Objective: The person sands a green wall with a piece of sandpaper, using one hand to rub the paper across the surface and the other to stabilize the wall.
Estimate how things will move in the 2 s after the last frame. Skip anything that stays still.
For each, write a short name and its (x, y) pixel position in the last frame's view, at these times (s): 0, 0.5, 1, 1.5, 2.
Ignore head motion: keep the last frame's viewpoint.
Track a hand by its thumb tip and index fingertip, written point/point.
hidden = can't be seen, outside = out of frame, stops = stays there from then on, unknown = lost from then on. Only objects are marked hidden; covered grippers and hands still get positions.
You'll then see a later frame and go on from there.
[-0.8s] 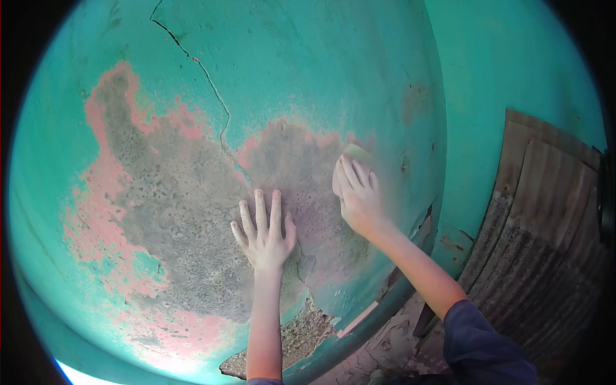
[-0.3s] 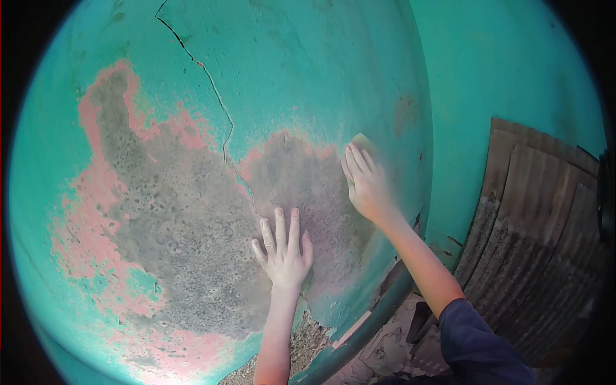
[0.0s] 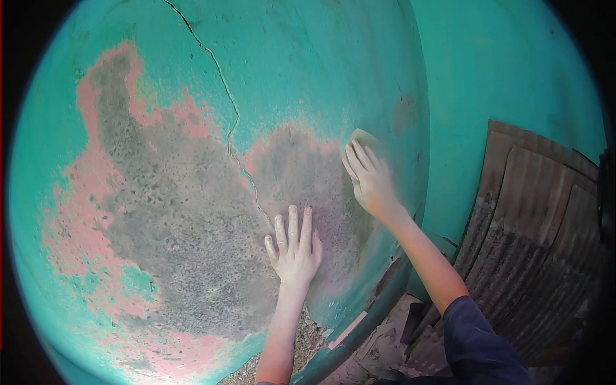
piece of sandpaper: (362, 145) (362, 162) (362, 147) (351, 139) (330, 163)
left hand: (311, 235)/(307, 210) (314, 233)/(310, 209) (304, 213)/(300, 184) (302, 210)/(301, 183) (281, 214)/(271, 183)
right hand: (358, 176)/(348, 149) (360, 193)/(348, 167) (359, 178)/(347, 151) (349, 172)/(336, 145) (330, 193)/(311, 168)

